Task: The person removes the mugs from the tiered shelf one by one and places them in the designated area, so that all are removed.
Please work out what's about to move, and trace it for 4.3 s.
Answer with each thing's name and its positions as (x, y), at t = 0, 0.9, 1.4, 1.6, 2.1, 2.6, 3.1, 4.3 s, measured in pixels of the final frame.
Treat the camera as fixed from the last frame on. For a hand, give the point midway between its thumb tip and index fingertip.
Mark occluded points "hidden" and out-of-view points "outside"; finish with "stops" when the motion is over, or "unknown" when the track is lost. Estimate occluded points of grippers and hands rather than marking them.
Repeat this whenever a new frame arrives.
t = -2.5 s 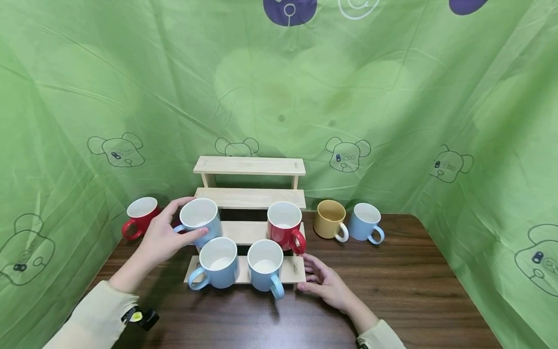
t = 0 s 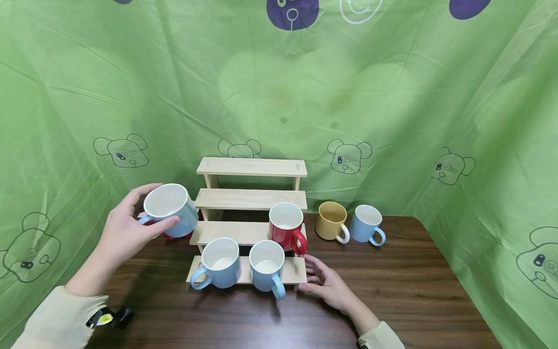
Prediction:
light blue mug: (171, 209) (154, 220) (155, 233) (157, 238) (159, 243) (161, 246) stops
left hand: (164, 204) (146, 215) (147, 228) (149, 233) (153, 238) (154, 241) stops

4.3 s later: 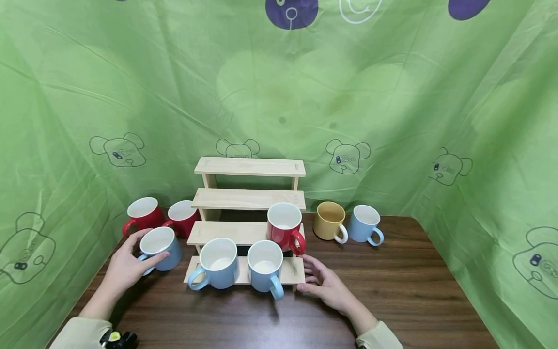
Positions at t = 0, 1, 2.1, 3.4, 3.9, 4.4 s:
left hand: (154, 244) (150, 237) (186, 263) (190, 271) stops
right hand: (297, 272) (297, 272) (297, 272) (303, 260) (309, 230) (298, 217)

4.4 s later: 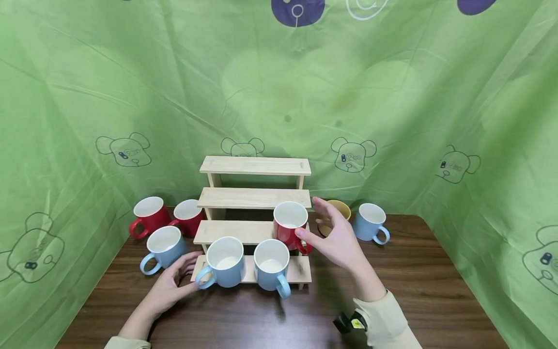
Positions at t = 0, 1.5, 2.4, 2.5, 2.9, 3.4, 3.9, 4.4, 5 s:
red mug: (290, 225) (291, 224) (291, 225) (291, 224) (298, 223) (316, 223) (333, 228) (343, 236) (351, 238)
right hand: (305, 216) (286, 215) (286, 218) (286, 218) (294, 216) (315, 217) (333, 221) (343, 230) (350, 232)

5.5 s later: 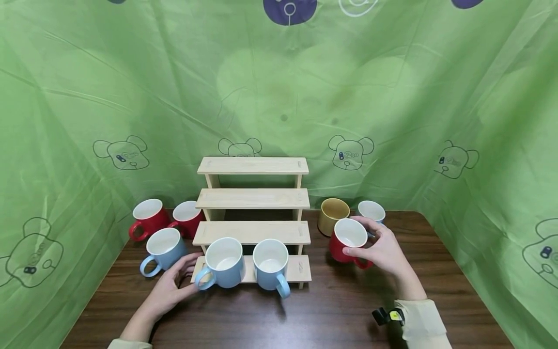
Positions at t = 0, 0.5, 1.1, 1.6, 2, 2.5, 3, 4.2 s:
red mug: (349, 240) (345, 245) (344, 247) (342, 249) stops
right hand: (348, 235) (344, 240) (343, 242) (341, 245) (342, 246) (346, 246) (345, 247) (346, 228)

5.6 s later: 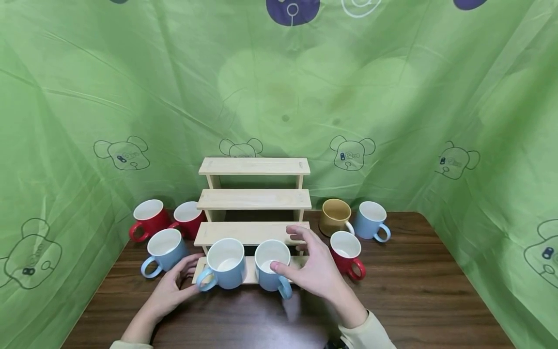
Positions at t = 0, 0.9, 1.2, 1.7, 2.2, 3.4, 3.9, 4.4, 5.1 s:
light blue mug: (272, 266) (272, 266) (272, 266) (272, 265) (273, 264) (273, 265) (281, 260) (298, 252) (334, 238)
right hand: (279, 248) (270, 259) (269, 260) (269, 260) (268, 260) (268, 261) (277, 255) (295, 246) (333, 231)

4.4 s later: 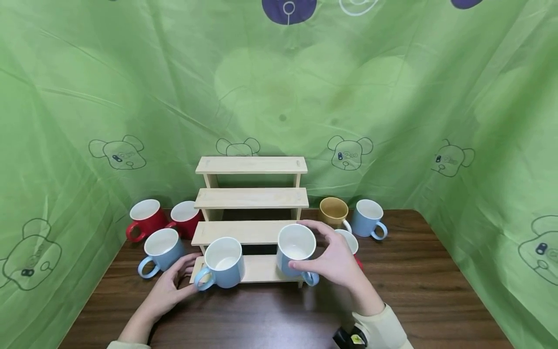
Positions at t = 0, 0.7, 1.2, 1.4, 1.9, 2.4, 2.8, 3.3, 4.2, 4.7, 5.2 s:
light blue mug: (296, 251) (331, 236) (350, 234) (361, 231) (376, 229) (383, 237) (382, 241) (381, 244) (380, 247) stops
right hand: (293, 245) (331, 230) (354, 225) (364, 223) (381, 222) (387, 230) (385, 234) (384, 238) (383, 241) stops

